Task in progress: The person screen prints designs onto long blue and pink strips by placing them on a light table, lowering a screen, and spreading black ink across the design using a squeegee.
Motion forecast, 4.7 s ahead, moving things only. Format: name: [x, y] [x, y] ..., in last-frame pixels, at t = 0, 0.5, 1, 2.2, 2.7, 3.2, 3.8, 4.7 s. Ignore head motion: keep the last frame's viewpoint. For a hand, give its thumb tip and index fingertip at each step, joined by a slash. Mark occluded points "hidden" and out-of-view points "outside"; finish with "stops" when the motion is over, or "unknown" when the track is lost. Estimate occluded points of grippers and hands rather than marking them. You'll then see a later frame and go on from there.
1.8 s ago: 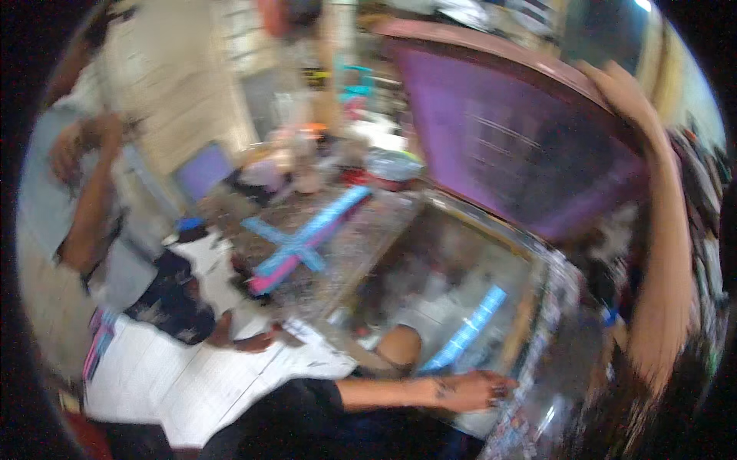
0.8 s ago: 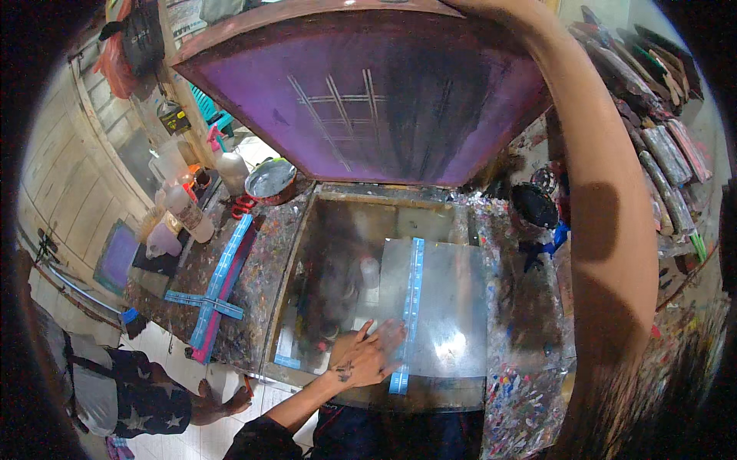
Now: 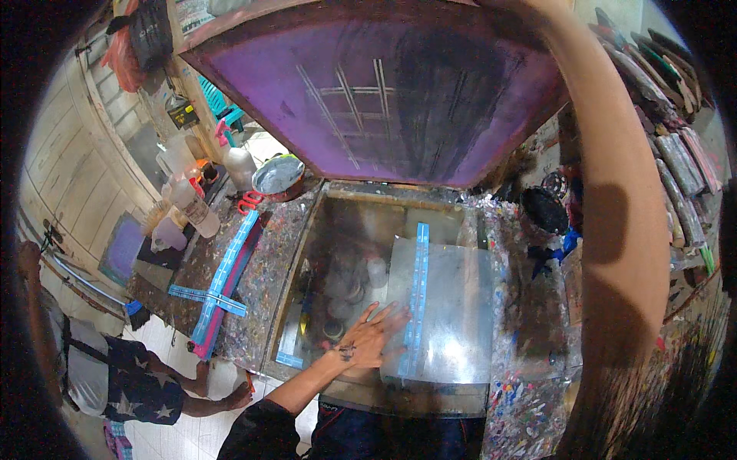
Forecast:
purple printing screen with red wooden frame: [374, 99] [375, 100] [374, 103] hidden hidden [379, 116] [386, 239] [370, 307]
clear plastic sheet: [438, 310] [439, 312] [437, 312] [459, 299] stops
long blue patterned strip: [417, 301] [417, 300] [415, 302] [417, 300] [418, 302] [411, 317] stops
left hand: [403, 349]/[408, 315] [403, 352]/[408, 317] [401, 353]/[404, 319] [389, 390]/[392, 362] [393, 406]/[401, 379] [394, 399]/[384, 361] [307, 286]/[269, 256] [350, 421]/[342, 404]

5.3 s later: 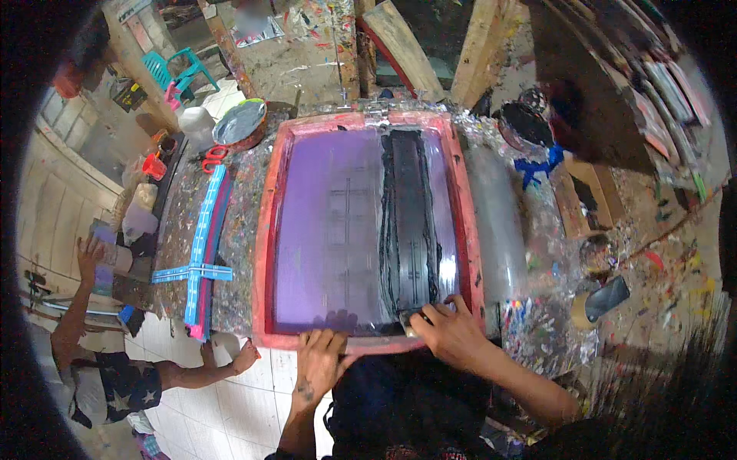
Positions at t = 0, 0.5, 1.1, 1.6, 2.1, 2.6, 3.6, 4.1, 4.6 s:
purple printing screen with red wooden frame: [366, 230] [327, 212] [339, 41] [354, 20] [341, 17] [338, 15] [355, 22] stops
small squeegee: [424, 315] [445, 215] hidden hidden hidden hidden hidden hidden hidden
long blue patterned strip: [410, 233] [410, 233] [403, 223] [336, 203] [191, 199] [206, 207] stops
long blue patterned strip: hidden hidden hidden hidden hidden [194, 244] [297, 295] [315, 319] [341, 284]
left hand: [354, 357]/[343, 340] [386, 330]/[363, 308] [405, 311]/[407, 297] [270, 246]/[265, 228] [125, 222]/[120, 212] [199, 303]/[187, 303] [345, 350]/[348, 347] [308, 340]/[285, 315] [331, 293]/[324, 261]
right hand: [421, 330]/[420, 319] [418, 216]/[454, 185] outside outside outside outside outside unknown

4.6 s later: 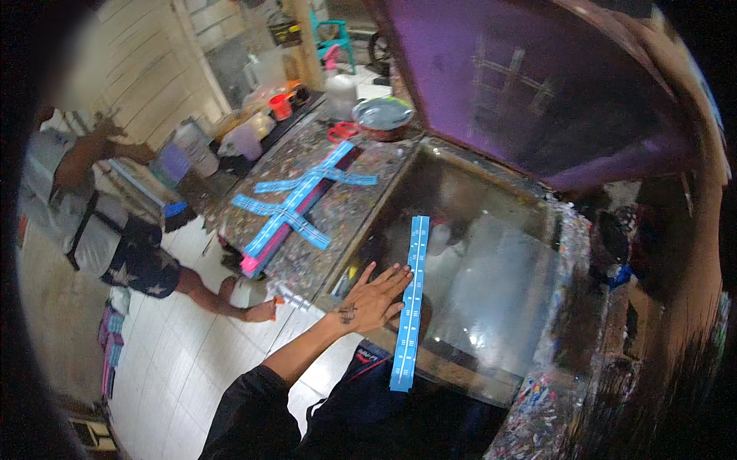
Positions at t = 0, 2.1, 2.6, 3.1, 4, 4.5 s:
purple printing screen with red wooden frame: [530, 86] hidden hidden [542, 115] [453, 264] [444, 261]
small squeegee: hidden hidden hidden hidden [464, 344] [512, 227]
clear plastic sheet: [495, 293] hidden [506, 294] [517, 301] [590, 324] [590, 324]
long blue patterned strip: [412, 301] hidden [486, 282] [490, 273] hidden hidden

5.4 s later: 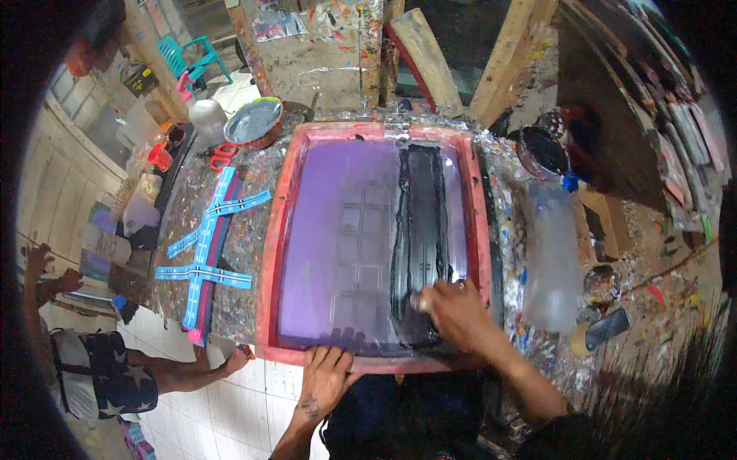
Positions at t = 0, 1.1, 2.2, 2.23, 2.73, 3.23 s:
purple printing screen with red wooden frame: [374, 244] [356, 98] [412, 32] [400, 36] [434, 21] [423, 26]
small squeegee: [431, 299] [544, 28] hidden hidden hidden hidden
clear plastic sheet: [550, 255] [550, 255] hidden hidden [481, 248] [452, 253]
long blue patterned strip: hidden [511, 154] [239, 255] stops
long blue patterned strip: hidden [428, 291] [428, 291] [428, 291] [456, 252] [437, 252]
left hand: [358, 375]/[350, 356] [475, 144]/[500, 148] [399, 244]/[392, 228] [432, 266]/[429, 250] [435, 321]/[437, 291] [415, 327]/[419, 291]
right hand: [435, 307]/[431, 297] [523, 17]/[556, 20] outside outside outside outside

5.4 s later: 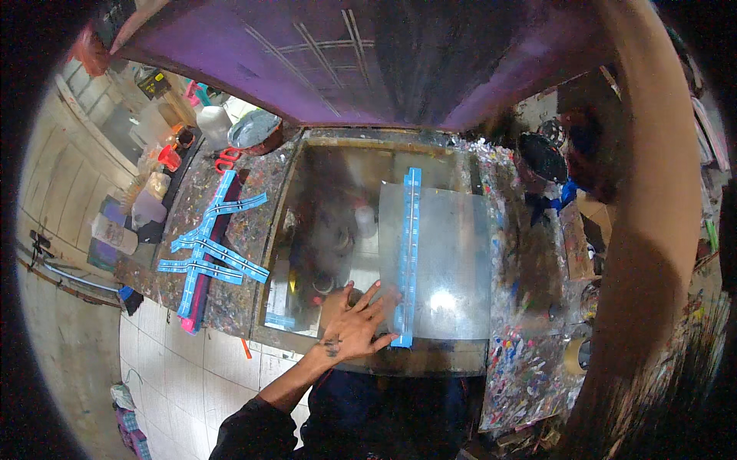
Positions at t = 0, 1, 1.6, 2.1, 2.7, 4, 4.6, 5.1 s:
purple printing screen with red wooden frame: hidden [341, 203] [351, 251] [358, 249] [353, 251] [314, 84] [373, 47] [369, 48]
small squeegee: hidden [428, 201] [424, 279] [431, 150] [413, 252] outside hidden hidden
clear plastic sheet: [434, 262] [529, 279] [529, 279] [529, 279] [529, 279] [529, 279] [533, 304] [535, 321]
long blue patterned strip: [409, 255] [399, 346] hidden hidden hidden [462, 161] [246, 277] [217, 282]
left hand: [392, 333]/[393, 295] [316, 281]/[281, 238] [333, 375]/[328, 360] [340, 379]/[336, 362] [336, 381]/[332, 362] [427, 164]/[446, 172] [202, 273]/[206, 269] [472, 326]/[472, 308]

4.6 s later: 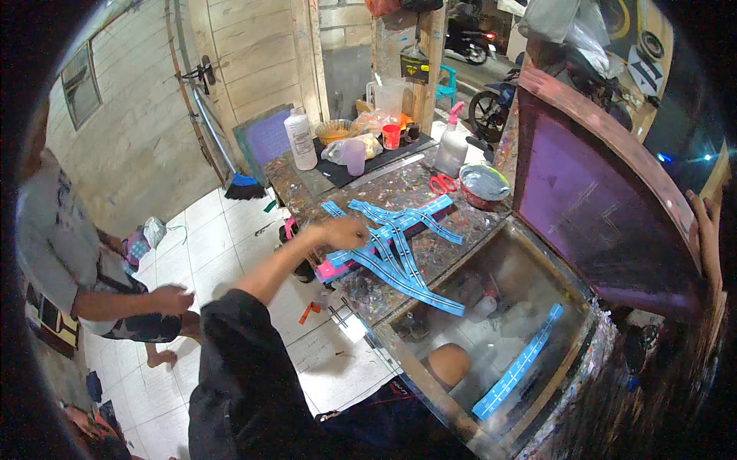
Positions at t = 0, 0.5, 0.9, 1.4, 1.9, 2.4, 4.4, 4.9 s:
purple printing screen with red wooden frame: [605, 207] [601, 204] [620, 202] [620, 207] [621, 207] [617, 205] hidden hidden
clear plastic sheet: [571, 437] [560, 452] [576, 390] [530, 371] stops
long blue patterned strip: [401, 282] [375, 265] [375, 265] hidden hidden hidden hidden hidden
long blue patterned strip: [521, 363] [521, 363] [521, 363] [543, 354] [542, 352] [538, 354] [518, 354] [517, 355]
left hand: [363, 247]/[365, 246] [522, 431]/[531, 419] [491, 421]/[507, 402] [471, 399]/[495, 373] [475, 397]/[499, 371] [476, 396]/[500, 371] [465, 397]/[478, 370] [467, 400]/[485, 374]
right hand: [697, 213]/[695, 196] [692, 219]/[691, 189] [682, 173]/[675, 172] [690, 171]/[682, 156] stops

